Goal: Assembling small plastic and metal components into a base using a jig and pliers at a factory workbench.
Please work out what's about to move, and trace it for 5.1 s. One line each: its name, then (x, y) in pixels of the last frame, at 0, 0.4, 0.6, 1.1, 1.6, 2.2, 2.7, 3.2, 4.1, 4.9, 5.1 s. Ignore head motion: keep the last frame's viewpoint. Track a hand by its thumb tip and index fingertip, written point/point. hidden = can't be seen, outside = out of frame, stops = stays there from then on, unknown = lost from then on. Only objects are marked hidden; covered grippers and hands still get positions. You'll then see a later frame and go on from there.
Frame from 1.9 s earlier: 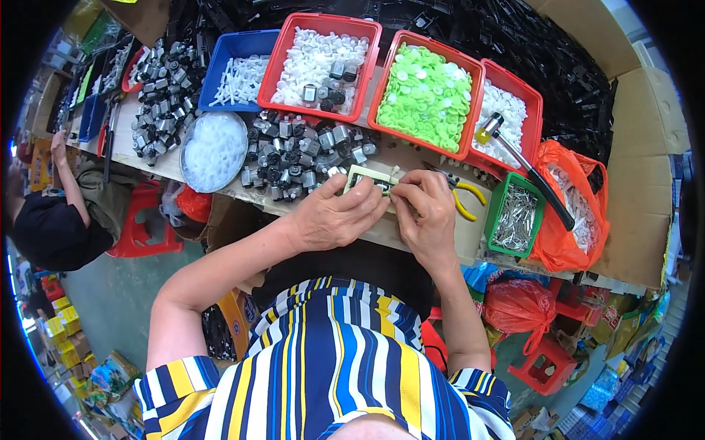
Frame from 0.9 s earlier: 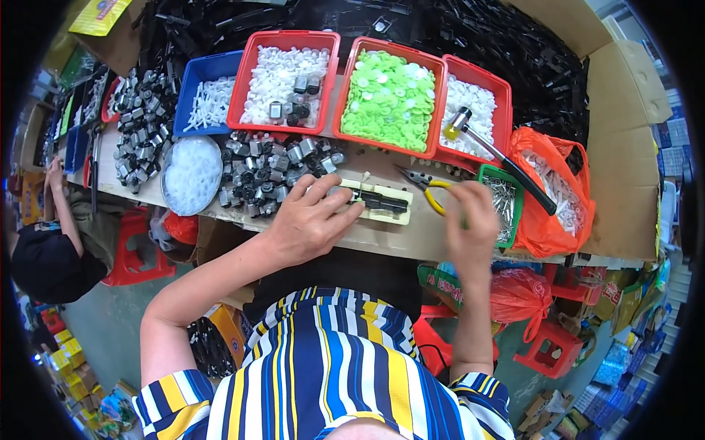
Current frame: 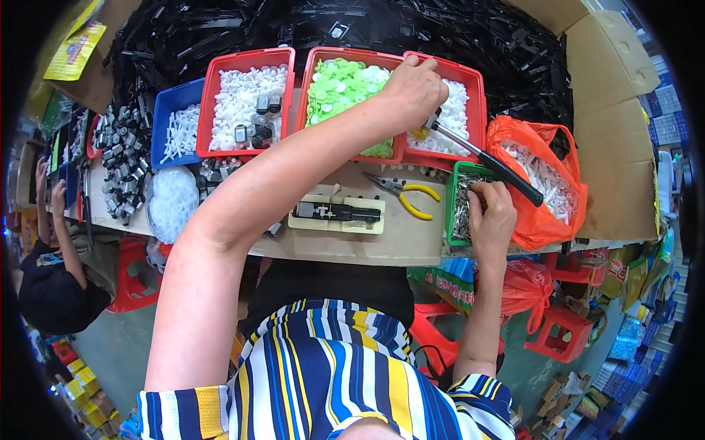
small white plastic gear: hidden hidden hidden hidden (438, 117) (378, 176) (373, 198) (361, 209) (333, 213) stops
thin metal pin: hidden hidden hidden (475, 186) (457, 171) (382, 185) (382, 199) (365, 213) (335, 210) hidden hidden
left hand: (422, 102)/(423, 101) (424, 104)/(426, 101) (423, 103)/(426, 100) (423, 99)/(423, 99) (433, 121)/(431, 118) (371, 168)/(378, 170) (369, 193)/(369, 193) (365, 222)/(364, 201) (329, 238)/(333, 221) stops
right hand: (475, 192)/(478, 188) (473, 191)/(476, 186) (476, 193)/(479, 189) (480, 191)/(482, 186) (460, 178)/(464, 173) (385, 191)/(392, 190) (383, 202)/(388, 202) (370, 210)/(374, 205) (347, 214)/(349, 210) (396, 211)/(385, 197) (525, 167)/(524, 160)

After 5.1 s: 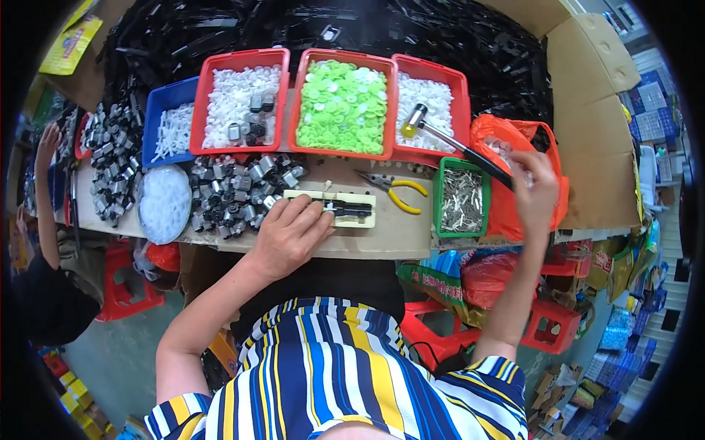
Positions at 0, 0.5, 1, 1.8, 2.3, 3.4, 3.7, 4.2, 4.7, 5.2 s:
white plastic rod: hidden hidden hidden (187, 112) (184, 178) (182, 227) (236, 214) (305, 211) (312, 215) (330, 206)
white plastic lever piece: hidden hidden hidden hidden (506, 147) (343, 189) (325, 205) (329, 210) (340, 214) (356, 212)
left hand: (327, 229)/(330, 214) (259, 188)/(255, 173) (196, 122)/(183, 115) (183, 116)/(180, 111) (183, 182)/(177, 178) (180, 235)/(175, 229) (225, 228)/(220, 213) (286, 217)/(288, 205) (305, 219)/(304, 203) (324, 214)/(320, 204)
right hand: (513, 165)/(512, 159) (522, 176)/(527, 173) (533, 161)/(536, 164) (535, 153)/(538, 153) (504, 151)/(508, 143) (348, 195)/(351, 179) (331, 209)/(336, 189) (343, 218)/(353, 202) (354, 220)/(357, 206) (363, 226)/(366, 203)

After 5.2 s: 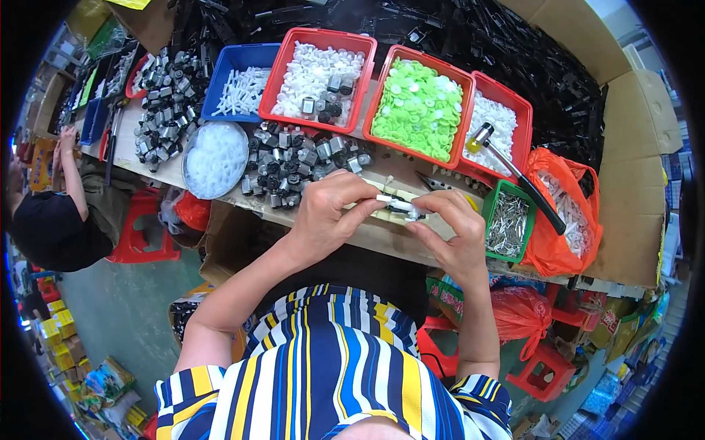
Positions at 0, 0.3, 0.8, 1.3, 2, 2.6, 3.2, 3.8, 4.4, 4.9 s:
white plastic rod: (386, 199) (389, 200) (399, 205) (399, 205) (403, 205) hidden hidden hidden hidden hidden
black plastic housing cover: hidden hidden hidden hidden hidden (429, 199) (412, 199) (382, 199) (396, 204) (393, 202)
left hand: (378, 206)/(376, 196) (376, 206)/(378, 188) (386, 208)/(388, 201) (386, 209)/(389, 202) (386, 208)/(389, 199) (421, 201)/(425, 182) (386, 203)/(386, 182) (323, 194)/(324, 176) (376, 219)/(388, 203) (375, 223)/(386, 202)
right hand: (412, 226)/(421, 203) (429, 225)/(437, 207) (413, 224)/(421, 207) (415, 224)/(418, 210) (560, 147)/(556, 136) (426, 199)/(414, 168) (413, 216)/(420, 192) (393, 216)/(399, 195) (454, 180)/(463, 160) (502, 185)/(509, 178)

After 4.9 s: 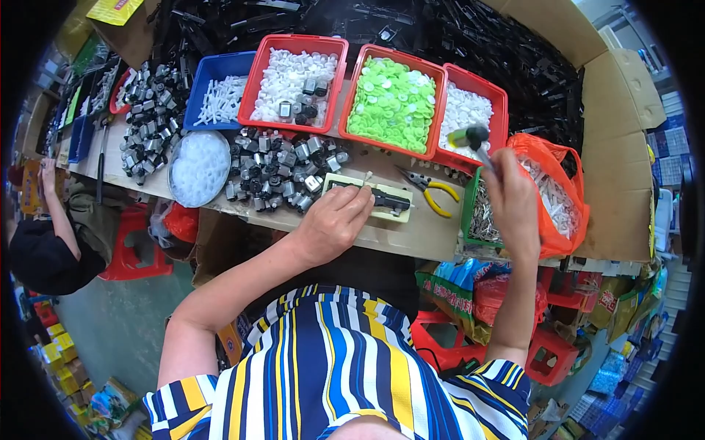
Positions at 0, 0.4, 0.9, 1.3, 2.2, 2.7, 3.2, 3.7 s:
mallet with yellow tip and black handle: (493, 170) (476, 230) (431, 225) (406, 205) (413, 229) (450, 227) (536, 190) (529, 212)
left hand: (360, 219)/(368, 197) (363, 217)/(372, 195) (363, 220)/(373, 199) (367, 238)/(378, 210) (359, 219)/(370, 202) (359, 215)/(369, 202) (357, 217)/(368, 201) (372, 207)/(385, 182)
right hand: (482, 172)/(489, 165) (454, 230)/(464, 204) (427, 224)/(430, 198) (392, 209)/(387, 179) (417, 233)/(418, 220) (441, 230)/(446, 225) (533, 186)/(539, 177) (452, 213)/(456, 197)

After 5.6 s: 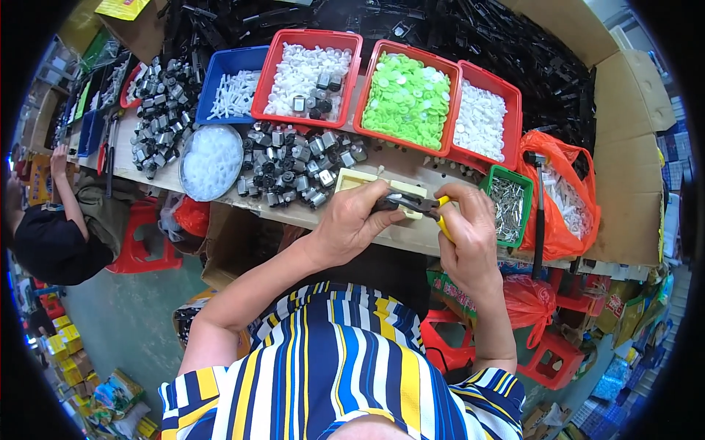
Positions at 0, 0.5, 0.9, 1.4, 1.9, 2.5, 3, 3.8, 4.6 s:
yellow-handled pliers: (436, 209) (429, 233) (431, 219) (401, 223) (430, 182) (422, 181) stops
black plastic base housing: (386, 205) (372, 247) (377, 212) (314, 242) hidden hidden hidden hidden hidden
black plastic housing cover: (386, 201) (376, 241) (377, 208) (314, 240) hidden hidden hidden hidden hidden
black plastic base housing: hidden hidden hidden hidden hidden hidden (281, 11) (380, 191) (379, 191)
left hand: (404, 213)/(386, 202) (382, 221)/(385, 253) (387, 218)/(395, 224) (325, 254)/(312, 243) (307, 131)/(303, 127) (264, 19)/(266, 12) (268, 17)/(269, 13) (293, 188)/(293, 172) (298, 195)/(299, 177)
right hand: (444, 225)/(441, 213) (438, 248)/(437, 239) (435, 243)/(431, 227) (418, 239)/(416, 225) (432, 208)/(438, 186) (434, 208)/(438, 184) (438, 201)/(439, 175) (399, 213)/(392, 194) (399, 211)/(393, 196)

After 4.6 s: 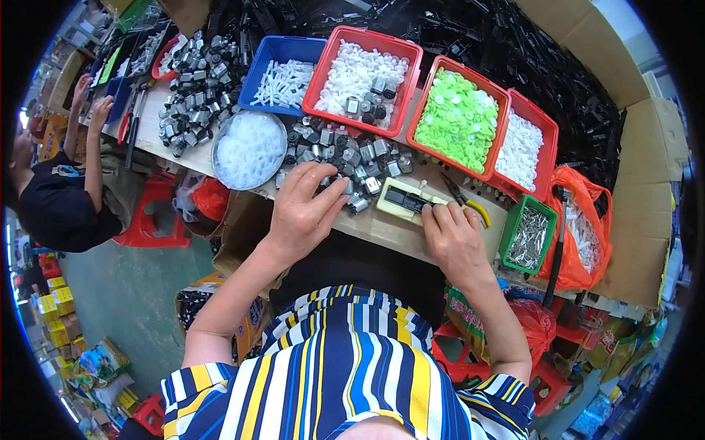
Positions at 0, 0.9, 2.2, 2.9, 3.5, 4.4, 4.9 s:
small silver motor: hidden (375, 185) (399, 196) (398, 197) (402, 198) hidden hidden
left hand: (339, 197)/(344, 180) (350, 212)/(356, 185) (372, 215)/(387, 197) (383, 215)/(394, 194) (365, 75)/(362, 71) (407, 164)/(411, 167) (410, 177)/(414, 181)
right hand: (434, 227)/(431, 211) (378, 197)/(387, 182) (402, 205)/(408, 195) (484, 215)/(493, 202) (535, 228)/(537, 226) (433, 188)/(440, 182) (429, 194)/(438, 190)

